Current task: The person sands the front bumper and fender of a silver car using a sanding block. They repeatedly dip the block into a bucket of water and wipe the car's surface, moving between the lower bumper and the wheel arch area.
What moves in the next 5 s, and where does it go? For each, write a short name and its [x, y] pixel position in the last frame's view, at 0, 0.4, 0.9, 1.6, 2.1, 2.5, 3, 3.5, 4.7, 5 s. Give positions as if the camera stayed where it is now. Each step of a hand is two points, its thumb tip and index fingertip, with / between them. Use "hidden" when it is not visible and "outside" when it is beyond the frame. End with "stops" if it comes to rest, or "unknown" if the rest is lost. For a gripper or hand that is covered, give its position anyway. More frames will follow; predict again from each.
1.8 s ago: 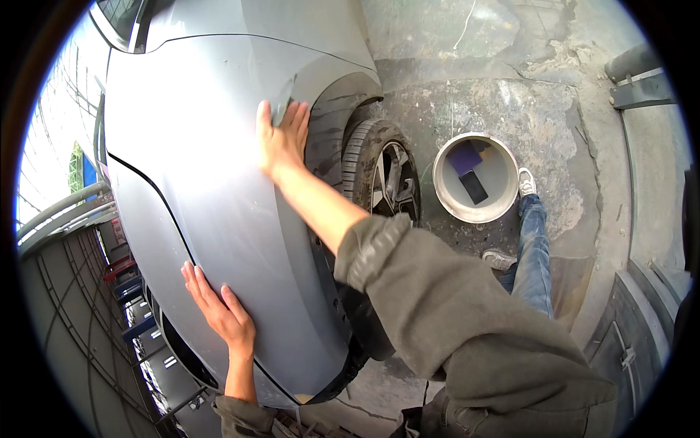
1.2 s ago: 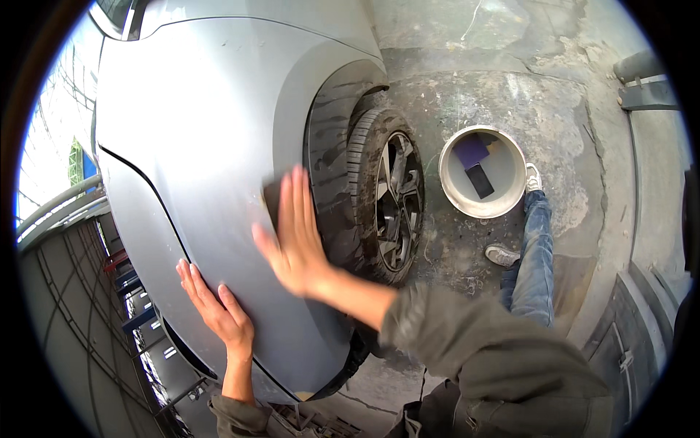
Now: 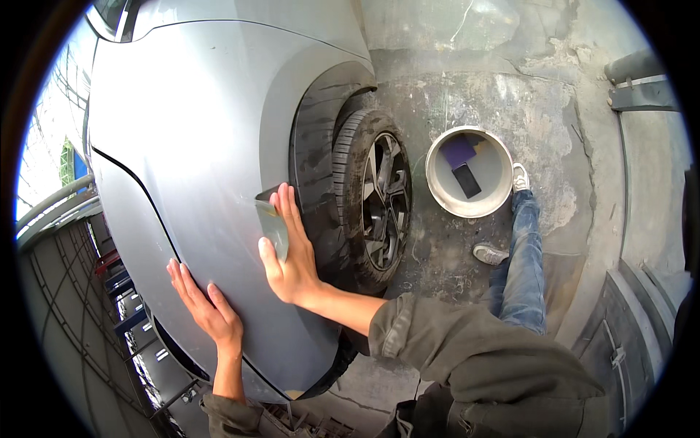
dark gray sandpaper sheet: [272, 226] [258, 184] [247, 129] [264, 301] [226, 206] [200, 80] [190, 126] [174, 110] [215, 211] [219, 207]
right hand: [260, 227]/[281, 180] [233, 199]/[280, 141] [242, 158]/[269, 103] [279, 296]/[255, 257] [244, 223]/[236, 164] [188, 114]/[220, 51] [209, 159]/[197, 105] [196, 148]/[178, 89] [238, 203]/[207, 152] [231, 197]/[215, 140]

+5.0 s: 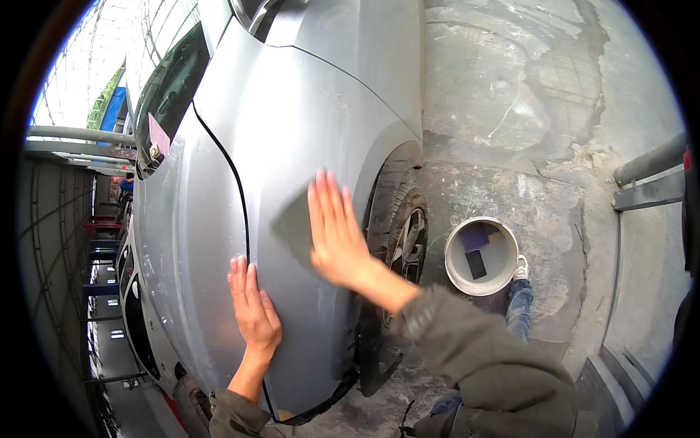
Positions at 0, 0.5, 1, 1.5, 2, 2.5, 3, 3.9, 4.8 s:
dark gray sandpaper sheet: [300, 227] [316, 247] [306, 185] [295, 143] [294, 136] [281, 185] [289, 282] [300, 263] [294, 211]
left hand: [261, 291]/[252, 262] [261, 293]/[253, 263] [266, 288]/[256, 263] [271, 283]/[262, 258] [278, 278]/[270, 249] [274, 286]/[264, 256] [266, 290]/[257, 261] [266, 290]/[259, 259] [262, 291]/[253, 260]
right hand: [310, 223]/[320, 171] [326, 241]/[332, 192] [311, 202]/[319, 161] [303, 174]/[303, 138] [304, 177]/[297, 140] [296, 207]/[289, 166] [308, 268]/[291, 227] [321, 259]/[301, 209] [313, 217]/[315, 164]

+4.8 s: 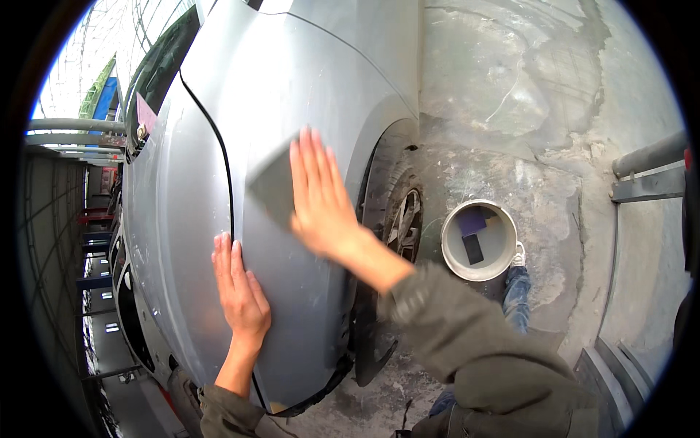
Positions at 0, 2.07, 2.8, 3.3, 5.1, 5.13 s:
dark gray sandpaper sheet: [279, 185] hidden [333, 166] [551, 72] [515, 67] [511, 68]
right hand: [299, 192]/[301, 134] [465, 228]/[460, 235] [349, 134]/[325, 160] [554, 64]/[533, 71] [512, 59]/[504, 49] [509, 55]/[501, 47]

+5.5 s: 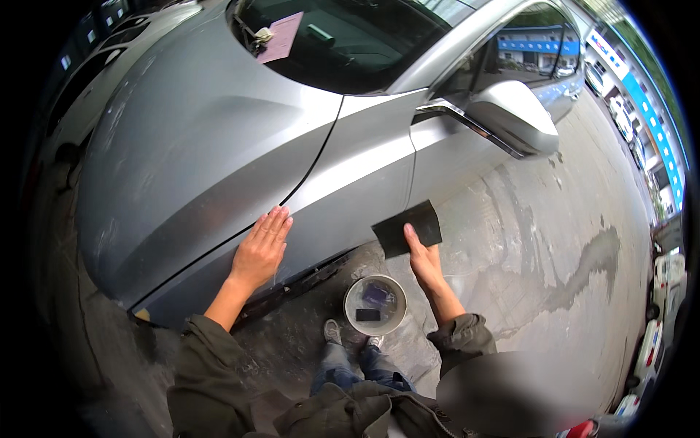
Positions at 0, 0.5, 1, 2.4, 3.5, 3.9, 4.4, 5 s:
dark gray sandpaper sheet: [407, 229] [339, 213] [342, 206] [308, 228] [288, 246] [365, 192] [349, 192] [314, 230]
left hand: [282, 245]/[288, 217] [255, 251]/[269, 229] [254, 248]/[269, 225] [247, 251]/[264, 226] [248, 250]/[262, 226] [253, 245]/[270, 224] [234, 267]/[240, 241] [234, 268]/[241, 244]
right hand: [408, 226]/[407, 213] [356, 208]/[332, 184] [355, 212]/[331, 179] [325, 232]/[309, 194] [306, 246]/[292, 212] [366, 201]/[357, 166] [361, 199]/[329, 181] [328, 225]/[288, 216]

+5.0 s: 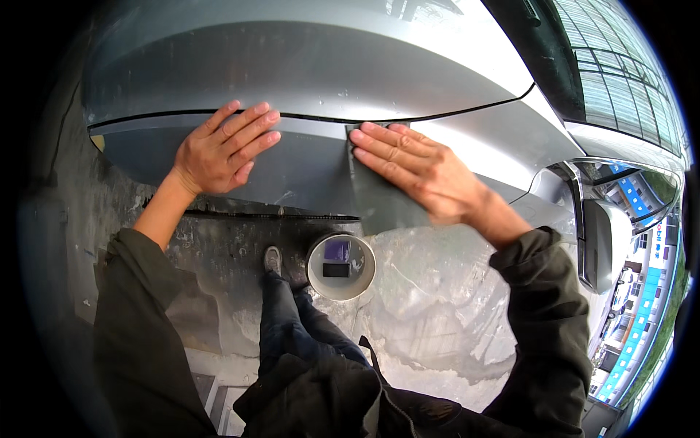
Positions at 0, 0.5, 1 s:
dark gray sandpaper sheet: [385, 186] [399, 178] [399, 184]
left hand: [242, 153]/[276, 130] [260, 163]/[287, 134] [289, 147]/[314, 127]
right hand: [406, 193]/[368, 143] [401, 184]/[364, 145] [393, 202]/[379, 136]

